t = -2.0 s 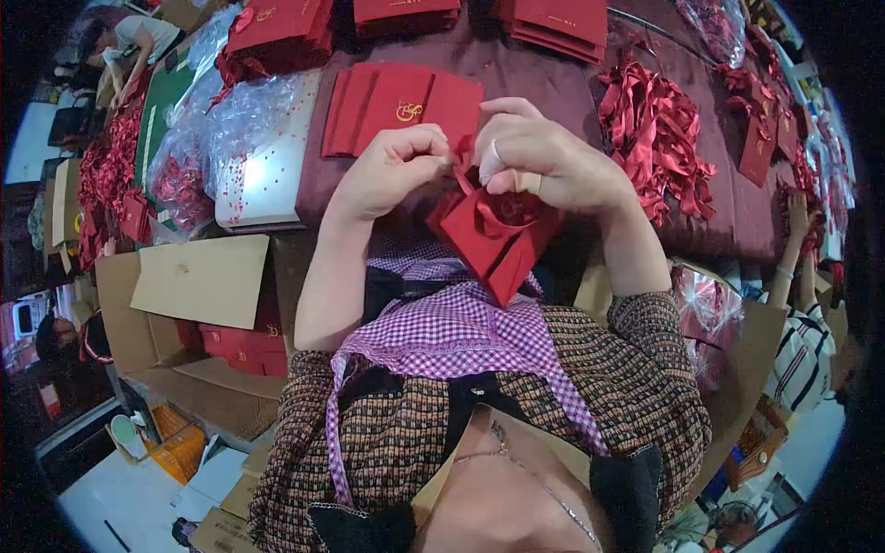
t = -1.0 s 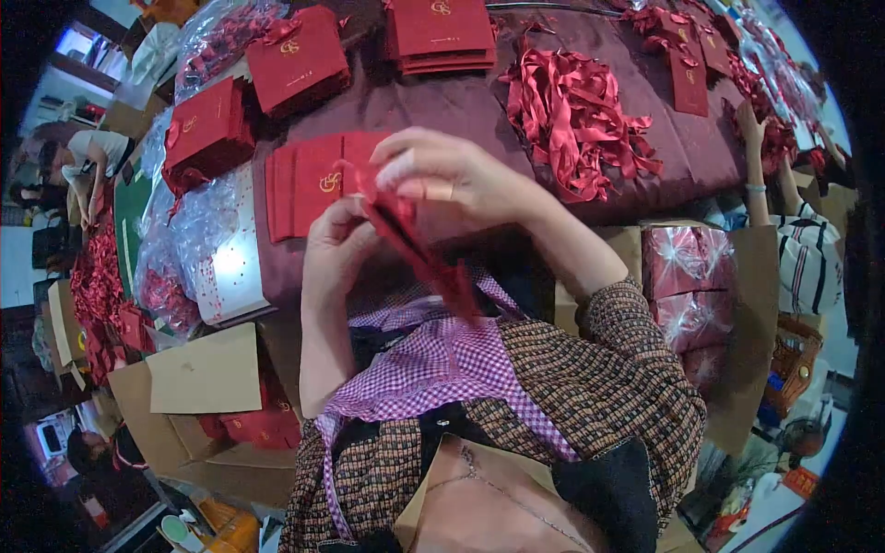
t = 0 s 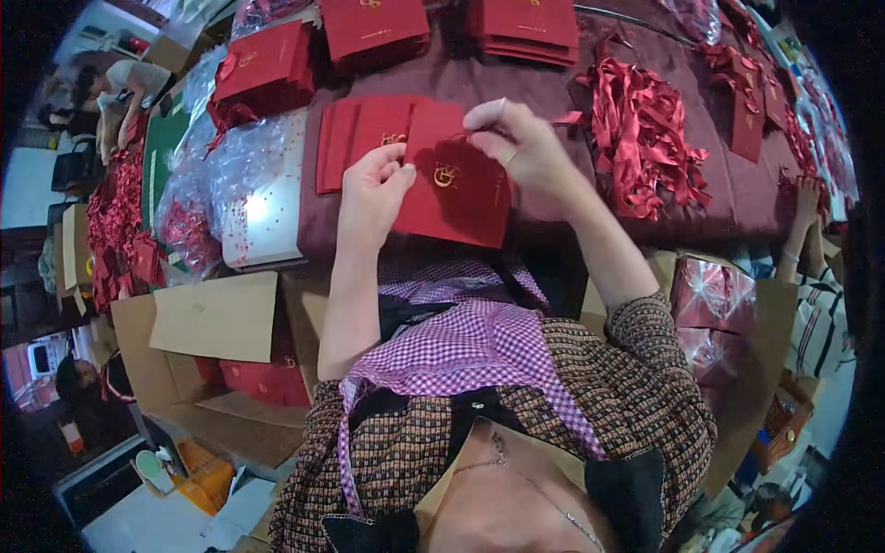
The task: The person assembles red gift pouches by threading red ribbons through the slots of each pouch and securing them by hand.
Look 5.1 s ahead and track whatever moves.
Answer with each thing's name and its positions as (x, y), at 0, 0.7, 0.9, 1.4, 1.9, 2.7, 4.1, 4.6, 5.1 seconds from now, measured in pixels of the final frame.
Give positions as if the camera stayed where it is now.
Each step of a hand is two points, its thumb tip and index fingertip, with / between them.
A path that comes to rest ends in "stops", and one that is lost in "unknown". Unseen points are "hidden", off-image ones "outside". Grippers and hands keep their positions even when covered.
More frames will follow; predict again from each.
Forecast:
red gift pouch with gold logo: (458, 191) (449, 209) (450, 211) (451, 209) (466, 214) (473, 204) (458, 191) (440, 184) (447, 171)
red satin ribbon: (564, 120) (543, 132) (544, 135) (549, 128) (550, 130) (562, 130) (453, 157) (453, 152) (462, 130)
left hand: (412, 166)/(410, 146) (413, 176)/(415, 151) (416, 182)/(416, 153) (414, 179)/(412, 149) (426, 162)/(424, 152) (423, 180)/(423, 169) (402, 181)/(391, 177) (387, 175)/(381, 173) (391, 164)/(390, 160)
right hand: (475, 140)/(471, 124) (445, 158)/(450, 152) (446, 158)/(454, 154) (447, 148)/(452, 144) (447, 163)/(450, 158) (456, 164)/(459, 145) (513, 90)/(516, 82) (525, 152)/(522, 144) (546, 139)/(542, 135)

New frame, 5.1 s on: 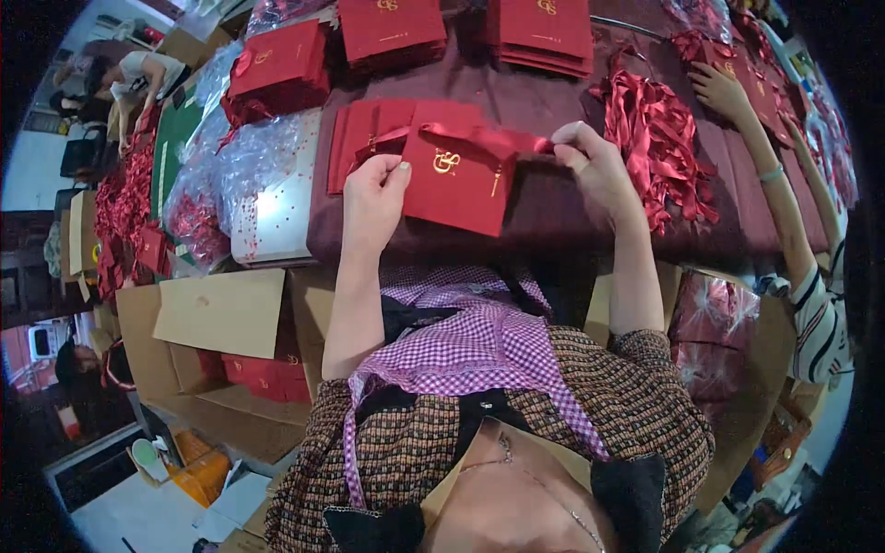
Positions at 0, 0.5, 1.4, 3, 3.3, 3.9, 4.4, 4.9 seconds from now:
red gift pouch with gold logo: (460, 177) (465, 163) (468, 148) (501, 170) (500, 178) (495, 240) (489, 268) (485, 231)
red satin ribbon: (477, 137) (460, 139) (444, 137) (447, 133) (447, 142) (441, 170) (462, 245) (408, 187)
left hand: (406, 167)/(404, 163) (415, 181)/(416, 158) (418, 178)/(415, 158) (427, 190)/(435, 177) (438, 198)/(443, 187) (446, 219)/(450, 212) (448, 234)/(451, 231) (349, 174)/(361, 165)
right hand: (559, 149)/(556, 145) (522, 185)/(509, 167) (457, 200)/(456, 191) (459, 193)/(470, 191) (471, 219)/(486, 207) (476, 230)/(464, 187) (476, 252)/(476, 223) (483, 187)/(490, 184)

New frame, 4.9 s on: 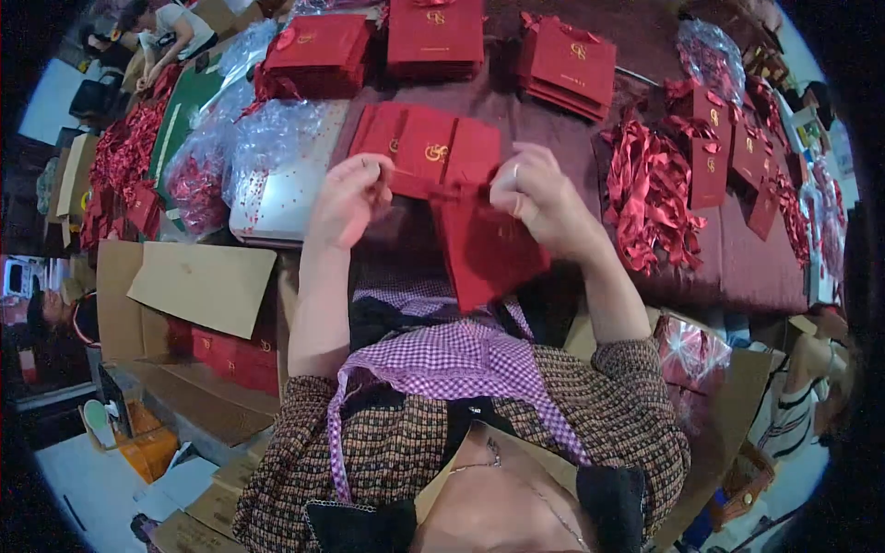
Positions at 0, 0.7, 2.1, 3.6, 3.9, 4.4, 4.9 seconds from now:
red gift pouch with gold logo: (491, 246) (484, 189) (591, 58) (584, 69) stops
red satin ribbon: (440, 187) (464, 146) (596, 36) stops
red satin ribbon: hidden hidden hidden (512, 186) (518, 194) (510, 194) (546, 167)
left hand: (373, 168)/(385, 163) (432, 173)/(442, 166) (361, 161)/(366, 157) (397, 149)/(379, 135) (407, 143)/(391, 135) (420, 142)/(404, 135) (417, 146)/(401, 141)
right hand: (498, 204)/(505, 202) (510, 254)/(490, 200) (593, 89)/(596, 65) (538, 141)/(548, 136) (532, 139)/(532, 132) (550, 158)/(539, 147) (580, 193)/(597, 197)

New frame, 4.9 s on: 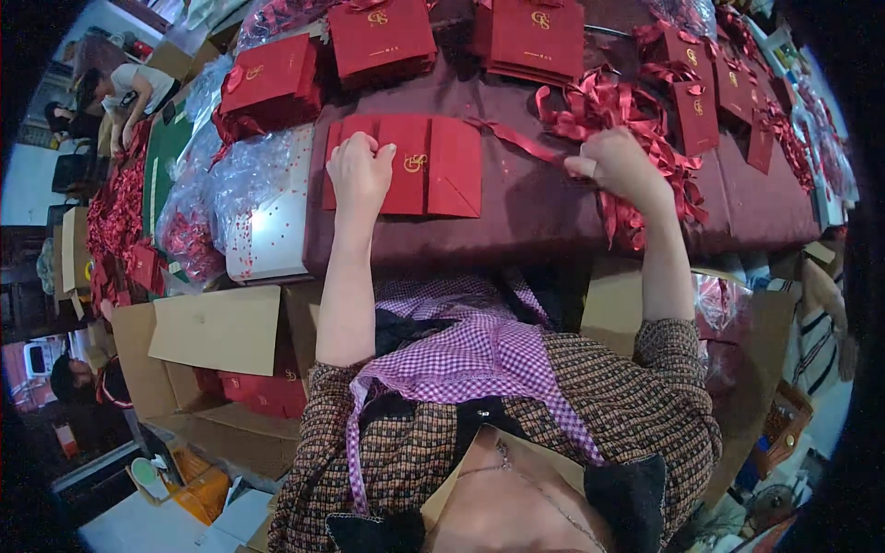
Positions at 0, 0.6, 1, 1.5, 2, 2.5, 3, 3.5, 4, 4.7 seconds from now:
red gift pouch with gold logo: (429, 166) (426, 178) (430, 192) (431, 202) (434, 207) (436, 213) (433, 212) (441, 219) (453, 223) (457, 217)
left hand: (390, 150)/(372, 148) (386, 151)/(374, 145) (390, 155)/(384, 140) (394, 163)/(388, 144) (397, 166)/(389, 150) (391, 166)/(387, 149) (390, 165)/(384, 148) (398, 180)/(393, 164) (402, 181)/(399, 164) (407, 183)/(411, 170)
right hand: (566, 164)/(586, 164) (484, 117)/(484, 109) (425, 156)/(424, 144) (423, 161)/(429, 156) (424, 159)/(431, 155) (419, 159)/(431, 157) (429, 177)/(441, 176) (428, 180)/(434, 180) (427, 175)/(435, 173) (441, 183)/(447, 171)

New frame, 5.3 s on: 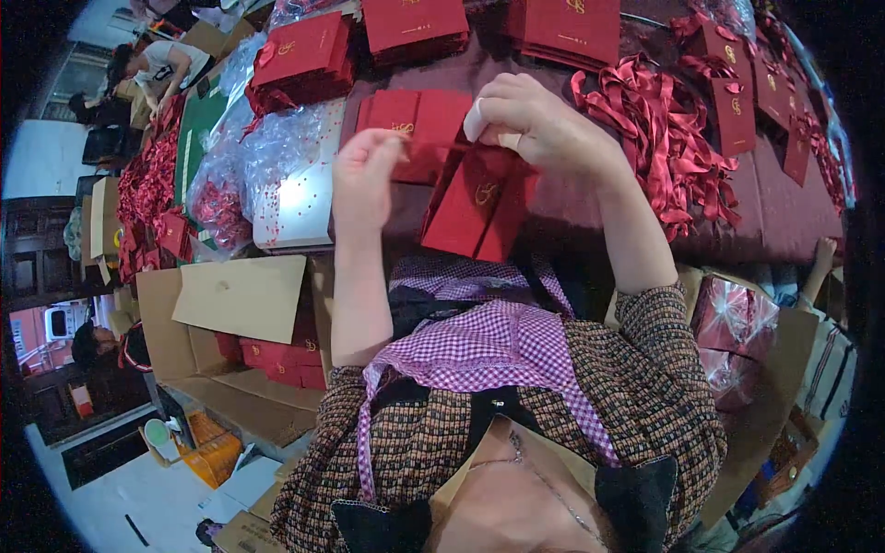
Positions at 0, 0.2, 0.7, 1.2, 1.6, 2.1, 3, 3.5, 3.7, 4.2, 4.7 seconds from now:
red gift pouch with gold logo: (481, 200) (483, 195) (472, 186) (457, 166) (460, 147) (457, 139) (463, 132) (465, 118) (457, 130) (477, 129) (499, 220)
red satin ribbon: (449, 144) (429, 135) (489, 139) (494, 118) (464, 101) (426, 140) (439, 122) (432, 113) (434, 114) (457, 113) (484, 197)
left hand: (392, 140)/(399, 138) (344, 134)/(347, 129) (417, 175)/(408, 170) (403, 160)/(395, 159) (407, 148)/(403, 151) (417, 170)/(418, 145) (425, 172)/(420, 152) (428, 171)/(428, 154) (423, 169)/(424, 152) (438, 175)/(441, 159) (447, 188)/(447, 184)
right hand: (488, 140)/(479, 136) (491, 129)/(484, 126) (506, 100)/(490, 86) (552, 124)/(547, 115) (560, 121)/(532, 101) (477, 193)/(467, 181) (452, 171)/(457, 168) (446, 170)/(452, 166) (449, 161)/(458, 163) (465, 178)/(471, 172) (473, 171)/(461, 154)

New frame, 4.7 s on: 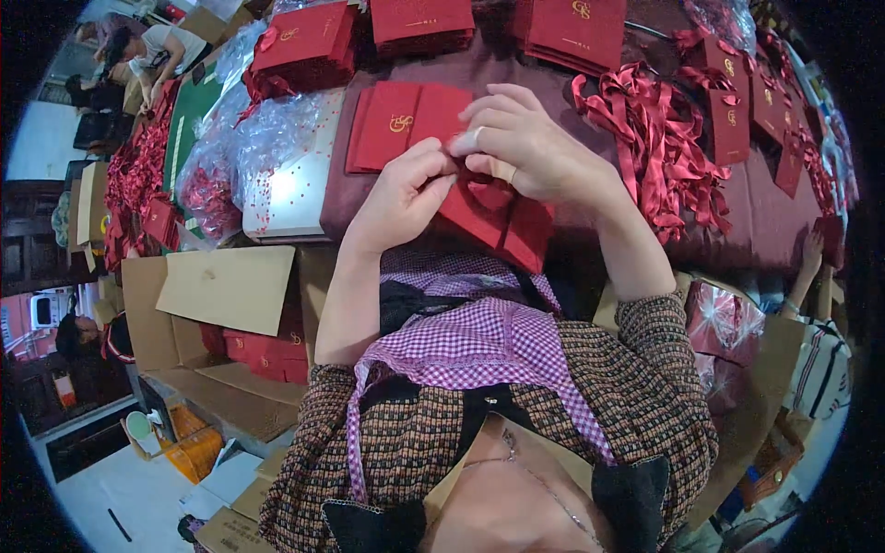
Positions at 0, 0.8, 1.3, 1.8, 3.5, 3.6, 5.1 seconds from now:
red gift pouch with gold logo: (498, 214) (476, 244) (456, 174) (426, 172) (461, 200) (460, 200) (472, 181)
red satin ribbon: (484, 191) (423, 183) (389, 151) (366, 130) (397, 122) (397, 122) hidden
red satin ribbon: hidden hidden hidden (534, 121) (574, 158) (574, 158) (424, 135)
left hand: (447, 180)/(447, 176) (454, 185)/(469, 157) (393, 153)/(391, 141) (376, 148)/(378, 142) (418, 150)/(417, 128) (421, 150)/(421, 128) (411, 175)/(409, 167)
right hand: (475, 164)/(464, 147) (482, 185)/(482, 181) (561, 95)/(572, 80) (542, 129)/(534, 121) (438, 135)/(441, 133) (437, 135)/(439, 133) (456, 110)/(451, 107)

